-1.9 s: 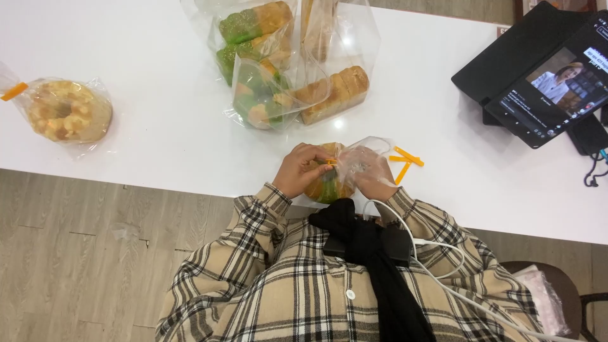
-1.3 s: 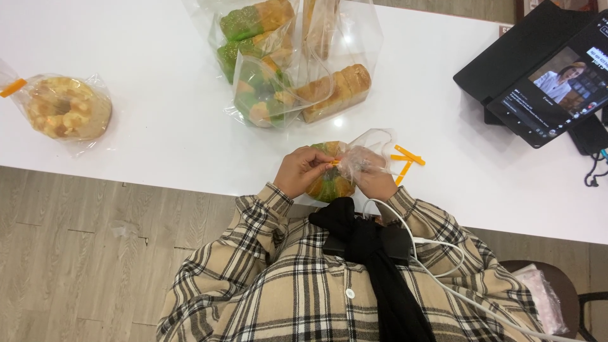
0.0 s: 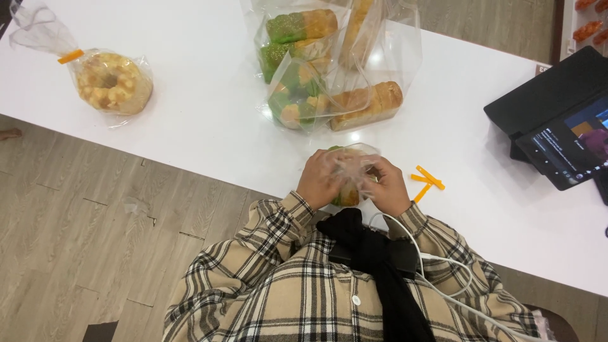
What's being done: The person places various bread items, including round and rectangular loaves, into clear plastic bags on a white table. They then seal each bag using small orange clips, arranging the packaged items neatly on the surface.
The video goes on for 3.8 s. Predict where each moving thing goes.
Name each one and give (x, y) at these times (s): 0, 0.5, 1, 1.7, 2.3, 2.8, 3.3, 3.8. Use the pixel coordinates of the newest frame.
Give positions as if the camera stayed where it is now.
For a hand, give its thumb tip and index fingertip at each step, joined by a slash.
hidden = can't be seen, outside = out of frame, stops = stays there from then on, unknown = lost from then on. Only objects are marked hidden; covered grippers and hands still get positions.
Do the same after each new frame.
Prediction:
bagged green and orange ring bread: (346, 177) (267, 169) (176, 88) (171, 69) stops
bagged green ring bread with yellow patches: (298, 95) (298, 95) (298, 95) (298, 95) (298, 95) (296, 127) (294, 161) (299, 162)
orange twist clip: (422, 193) (422, 193) (422, 193) (422, 193) (432, 188) (443, 191) (447, 206) (447, 206)
left hand: (350, 173)/(348, 161) (258, 155)/(253, 156) (150, 49)/(131, 52) (259, 134)/(240, 123) (305, 100)/(272, 58) (294, 111)/(288, 115) (250, 139)/(255, 122) (311, 134)/(309, 129)
right hand: (355, 175)/(360, 170) (364, 164)/(364, 156) (361, 178)/(366, 180) (428, 200)/(436, 194) (428, 199)/(434, 190) (443, 196)/(451, 191) (346, 172)/(353, 149) (316, 141)/(313, 121)

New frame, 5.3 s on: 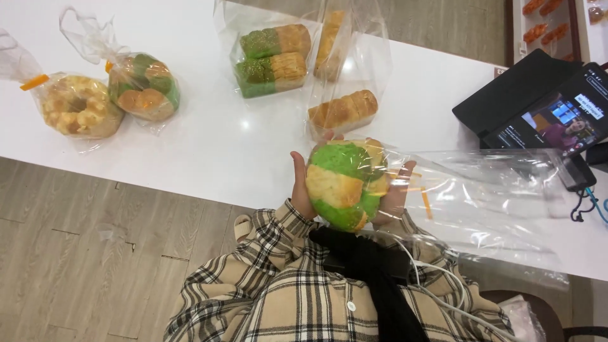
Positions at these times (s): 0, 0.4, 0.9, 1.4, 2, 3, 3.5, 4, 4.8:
bagged green ring bread with yellow patches: (346, 183) (343, 196) (352, 194) (344, 185) (335, 179) (333, 169) stops
left hand: (290, 152)/(336, 133) (309, 143)/(318, 142) (318, 136)/(321, 136) (287, 152)/(332, 158) (353, 193)/(330, 125) (345, 161)/(336, 138) (311, 159)/(317, 146) (337, 161)/(336, 145) (373, 138)/(359, 134)
right hand: (413, 164)/(364, 145) (395, 164)/(347, 150) (395, 169)/(347, 156) (395, 171)/(373, 163) (394, 148)/(345, 131) (349, 145)/(353, 127) (369, 160)/(363, 143) (364, 158)/(364, 153) (347, 162)/(355, 131)

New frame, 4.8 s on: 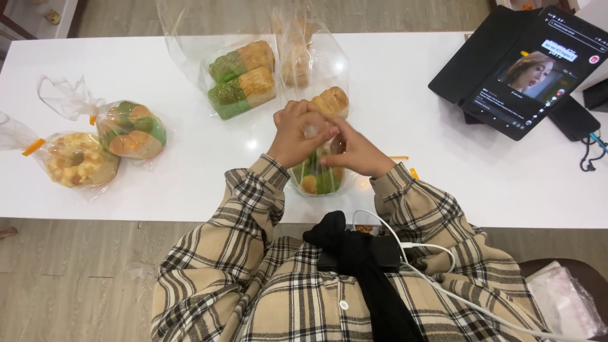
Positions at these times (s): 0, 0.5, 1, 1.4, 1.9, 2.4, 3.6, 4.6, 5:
bagged green ring bread with yellow patches: (318, 168) (319, 175) (322, 174) (322, 175) (324, 177) (330, 177) (330, 178) (323, 180) (319, 180)
orange twist clip: (414, 174) (414, 174) (414, 174) (414, 174) (414, 174) (414, 172) (348, 171) hidden hidden
left hand: (336, 129)/(324, 128) (341, 184)/(327, 145) (344, 158)/(335, 165) (351, 169)/(332, 133) (336, 180)/(324, 145) (342, 169)/(338, 162) (345, 162)/(333, 156) (349, 164)/(343, 154) (345, 178)/(344, 138)
right hand: (317, 158)/(319, 127) (296, 161)/(303, 150) (334, 181)/(339, 141) (308, 175)/(317, 148) (306, 169)/(323, 153) (416, 171)/(424, 166) (353, 158)/(344, 151) (324, 180)/(327, 164) (317, 176)/(321, 163)

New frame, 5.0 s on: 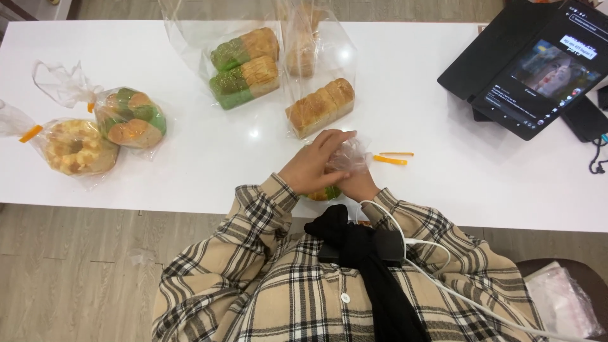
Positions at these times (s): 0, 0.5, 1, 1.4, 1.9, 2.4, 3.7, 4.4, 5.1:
bagged green ring bread with yellow patches: (323, 176) (323, 172) (323, 171) (323, 174) (322, 175) (326, 174) (236, 160) (178, 147) (187, 140)
orange twist clip: hidden (321, 162) (323, 165) (323, 164) (321, 167) (320, 164) hidden (150, 136) hidden
left hand: (349, 175)/(350, 133) (320, 166)/(324, 156) (324, 169)/(324, 156) (324, 166)/(325, 159) (321, 168)/(322, 163) (323, 164)/(322, 163) (223, 154)/(211, 146) (117, 168)/(138, 150) (148, 158)/(137, 150)
right hand: (321, 171)/(325, 159) (322, 164)/(332, 151) (328, 170)/(334, 164) (328, 167)/(333, 164) (325, 170)/(327, 165) (329, 168)/(330, 161) (305, 147)/(301, 134) (189, 131)/(197, 128) (246, 149)/(243, 143)

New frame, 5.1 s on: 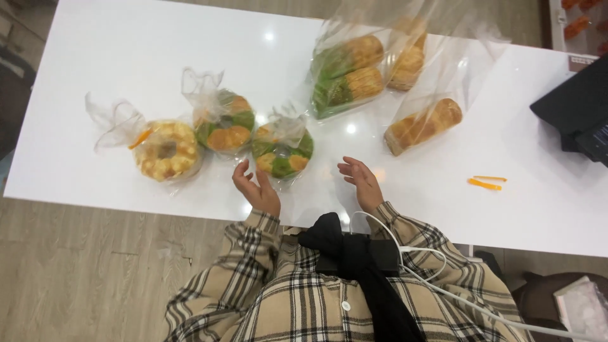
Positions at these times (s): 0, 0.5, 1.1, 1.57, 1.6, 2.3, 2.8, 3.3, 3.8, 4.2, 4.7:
bagged golden rectangular loaf: (424, 126) (426, 126) (424, 120) (432, 161) (431, 162) (412, 160) stops
left hand: (261, 171)/(247, 161) (431, 123)/(419, 94) (427, 110)/(432, 108) (419, 123)/(420, 122) (420, 126)/(419, 124) (403, 166)/(391, 149) (391, 154)/(391, 150) (405, 147)/(402, 146) (389, 145)/(391, 148) (388, 155)/(387, 152) (394, 150)/(394, 149)
right hand: (357, 167)/(346, 158) (487, 154)/(487, 146) (503, 84)/(499, 82) (521, 125)/(517, 122) (520, 128)/(516, 125) (485, 164)/(468, 148) (479, 152)/(478, 148) (480, 150)/(479, 149) (485, 150)/(482, 148) (481, 154)/(479, 149) (479, 153)/(478, 149)

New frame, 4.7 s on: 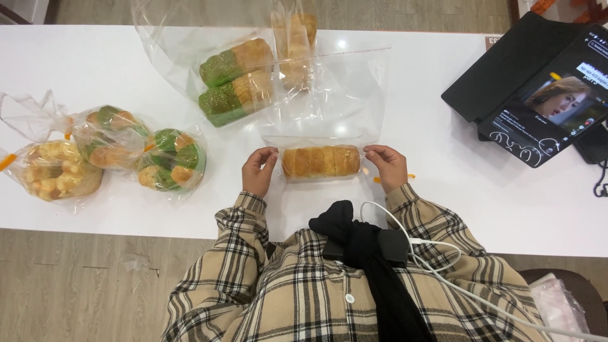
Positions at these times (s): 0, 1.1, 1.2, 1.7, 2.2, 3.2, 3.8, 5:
left hand: (275, 154)/(275, 153) (283, 158)/(283, 151) (281, 155)/(283, 153) (273, 151)/(273, 150) (284, 157)/(286, 156) (290, 154)/(294, 153) (278, 154)/(285, 154) (272, 105)/(276, 101)
right hand: (368, 151)/(367, 147) (369, 152)/(366, 145) (369, 150)/(367, 145) (372, 147)/(369, 144) (365, 159)/(363, 149) (363, 162)/(362, 155) (373, 155)/(373, 152) (392, 113)/(394, 109)

